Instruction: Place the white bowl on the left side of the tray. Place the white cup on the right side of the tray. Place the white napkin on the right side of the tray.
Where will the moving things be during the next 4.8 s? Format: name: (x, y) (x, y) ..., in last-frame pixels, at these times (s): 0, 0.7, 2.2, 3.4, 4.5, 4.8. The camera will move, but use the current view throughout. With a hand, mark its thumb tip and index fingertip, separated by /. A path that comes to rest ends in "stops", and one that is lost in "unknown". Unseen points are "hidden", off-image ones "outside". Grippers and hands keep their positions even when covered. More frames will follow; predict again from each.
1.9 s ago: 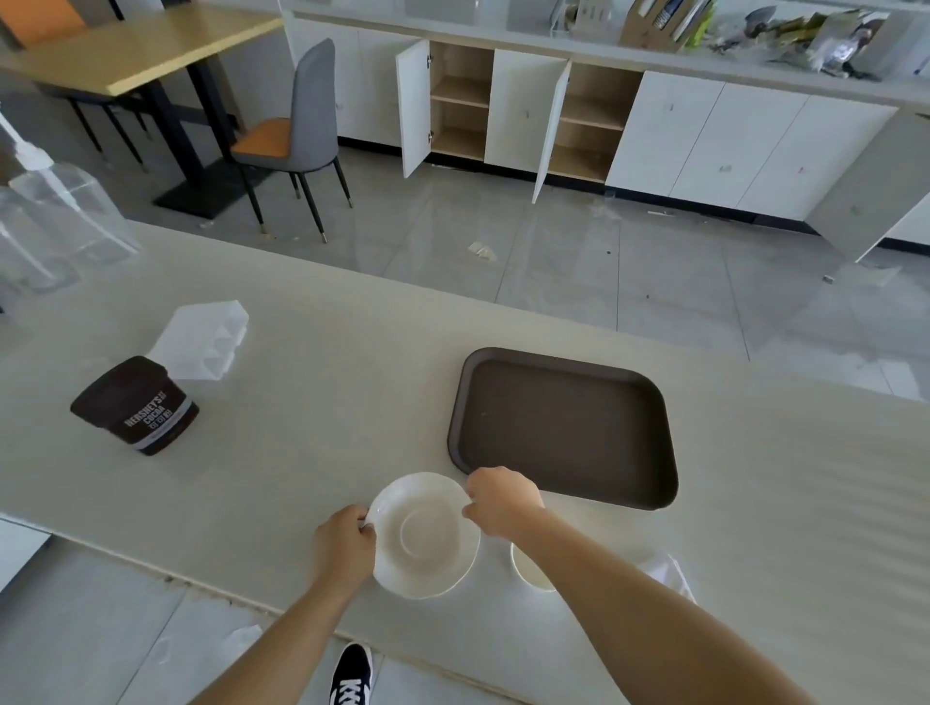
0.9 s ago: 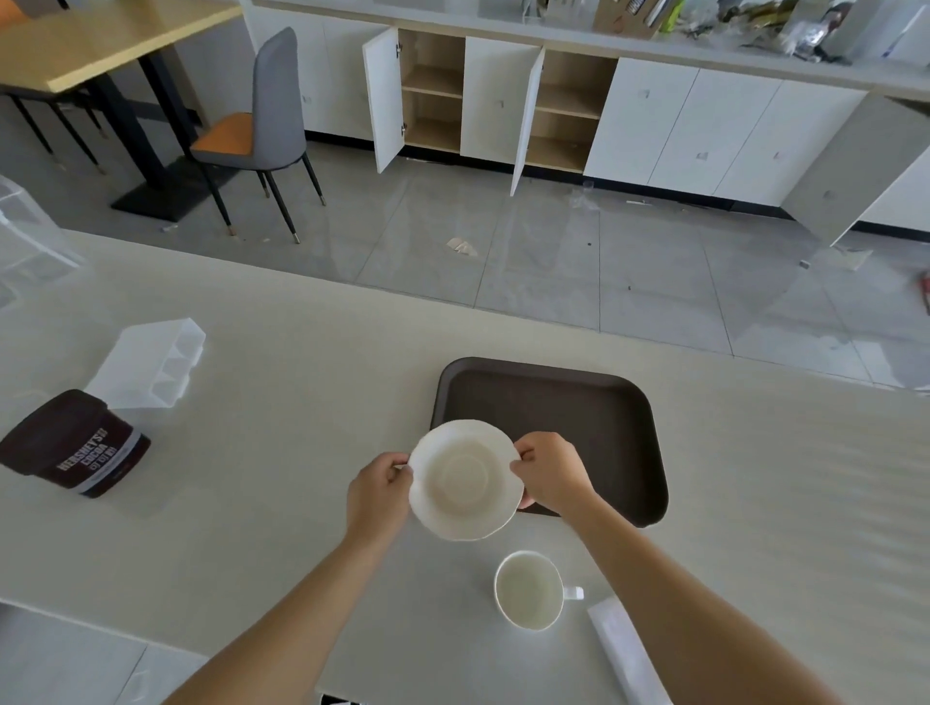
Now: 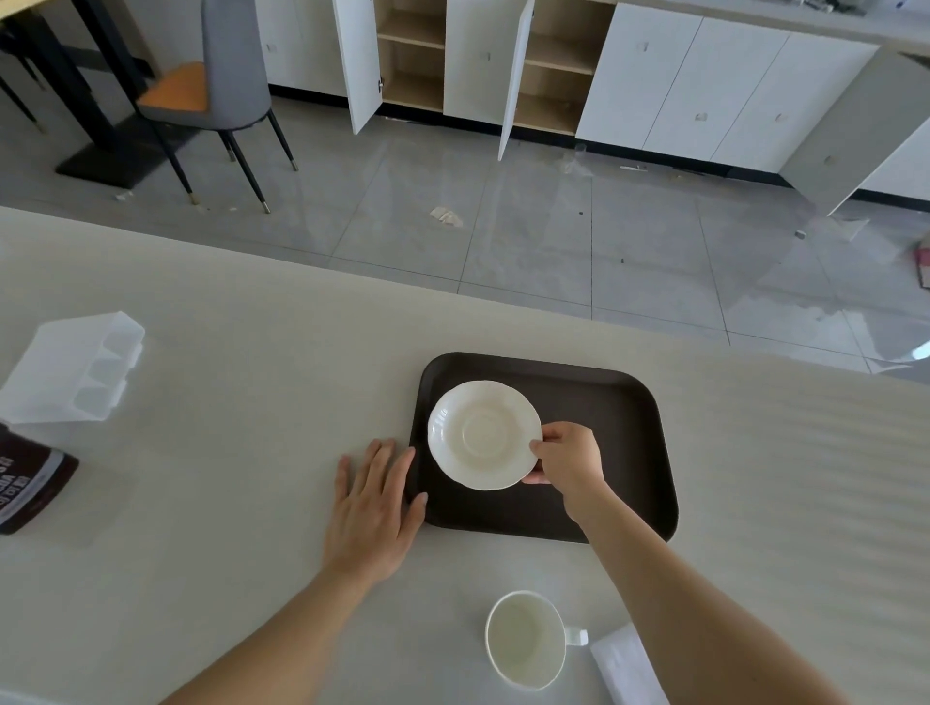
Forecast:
white cup with handle: (526, 638) (526, 638) (544, 581) (577, 480) stops
folded white napkin: (632, 674) (632, 674) (632, 674) (632, 674) (632, 674) (688, 701)
right hand: (537, 447)/(529, 437) (536, 457)/(522, 452) (586, 597)/(579, 580) (616, 503)/(611, 470) (663, 638)/(686, 604) (659, 644)/(687, 618)

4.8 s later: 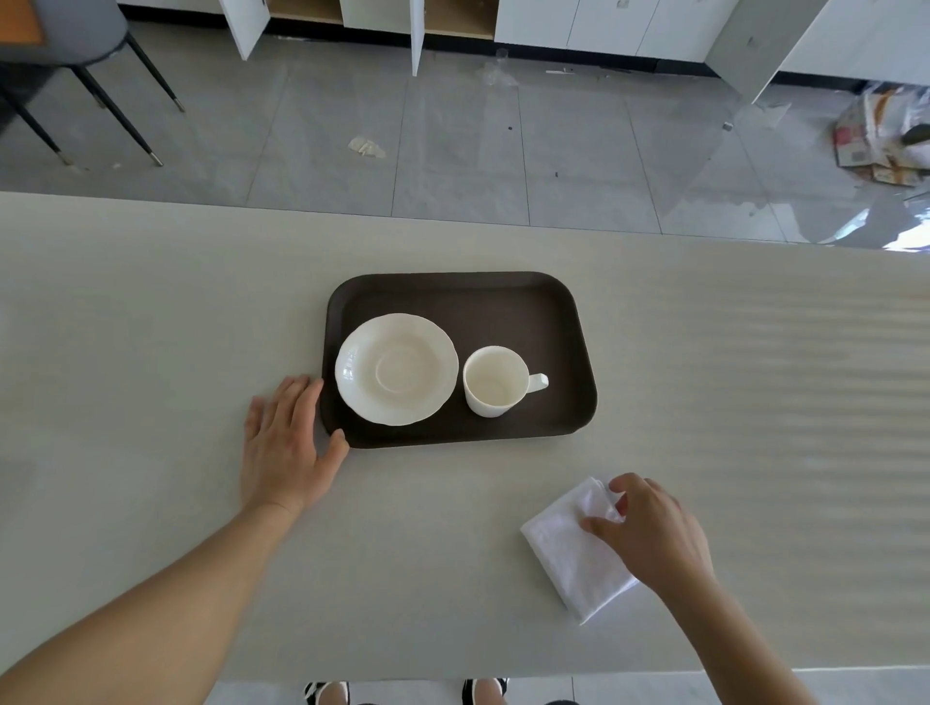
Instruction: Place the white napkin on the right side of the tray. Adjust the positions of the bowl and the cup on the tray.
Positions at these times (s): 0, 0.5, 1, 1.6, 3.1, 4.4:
folded white napkin: (584, 548) (580, 550) (623, 455) (595, 361) (562, 378) (525, 369)
right hand: (584, 514)/(610, 488) (581, 515)/(600, 513) (637, 432)/(665, 442) (617, 355)/(635, 366) (579, 363)/(584, 340) (438, 332)/(436, 332)

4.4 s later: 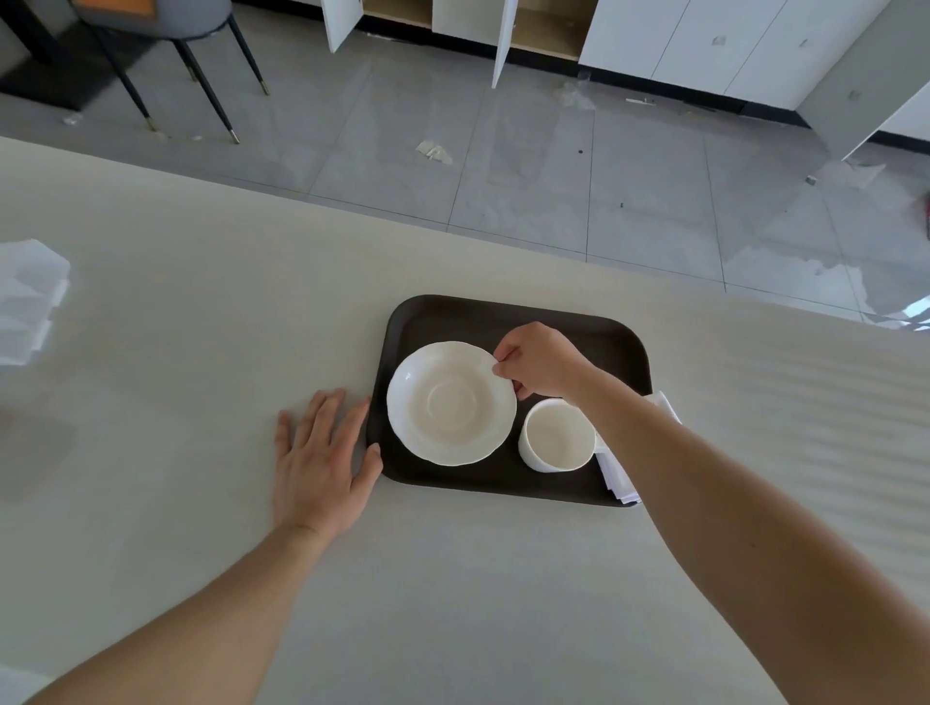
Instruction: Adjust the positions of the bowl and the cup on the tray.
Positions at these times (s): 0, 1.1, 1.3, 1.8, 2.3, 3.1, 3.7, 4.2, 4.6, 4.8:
white shallow bowl: (452, 403) (453, 363) (453, 361) (448, 350) (443, 343) stops
white cup with handle: (557, 436) (557, 436) (557, 436) (557, 436) (557, 436) (557, 436) (557, 436) (557, 429) (547, 380) (548, 363)
right hand: (499, 369)/(496, 368) (513, 332)/(498, 335) (511, 329)/(496, 333) (513, 329)/(496, 328) (508, 328)/(495, 322) (558, 331)/(548, 331) (599, 457)/(594, 437) (610, 430)/(599, 436) (588, 392)/(584, 394) (587, 380)/(583, 386)

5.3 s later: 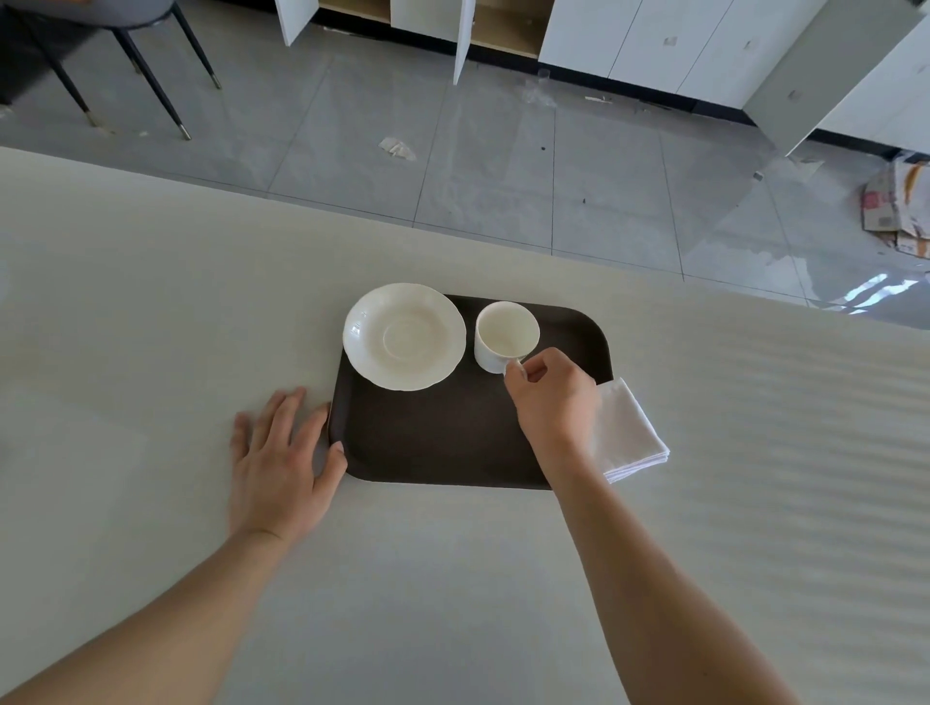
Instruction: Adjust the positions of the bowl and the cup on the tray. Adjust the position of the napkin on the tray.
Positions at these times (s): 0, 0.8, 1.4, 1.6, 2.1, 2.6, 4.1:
folded white napkin: (620, 430) (620, 430) (620, 430) (620, 430) (626, 435) (595, 365) (589, 360)
right hand: (517, 361)/(527, 383) (502, 351)/(510, 373) (602, 394)/(602, 402) (649, 412)/(659, 407) (637, 424)/(640, 433) (609, 369)/(609, 372) (567, 382)/(571, 358)

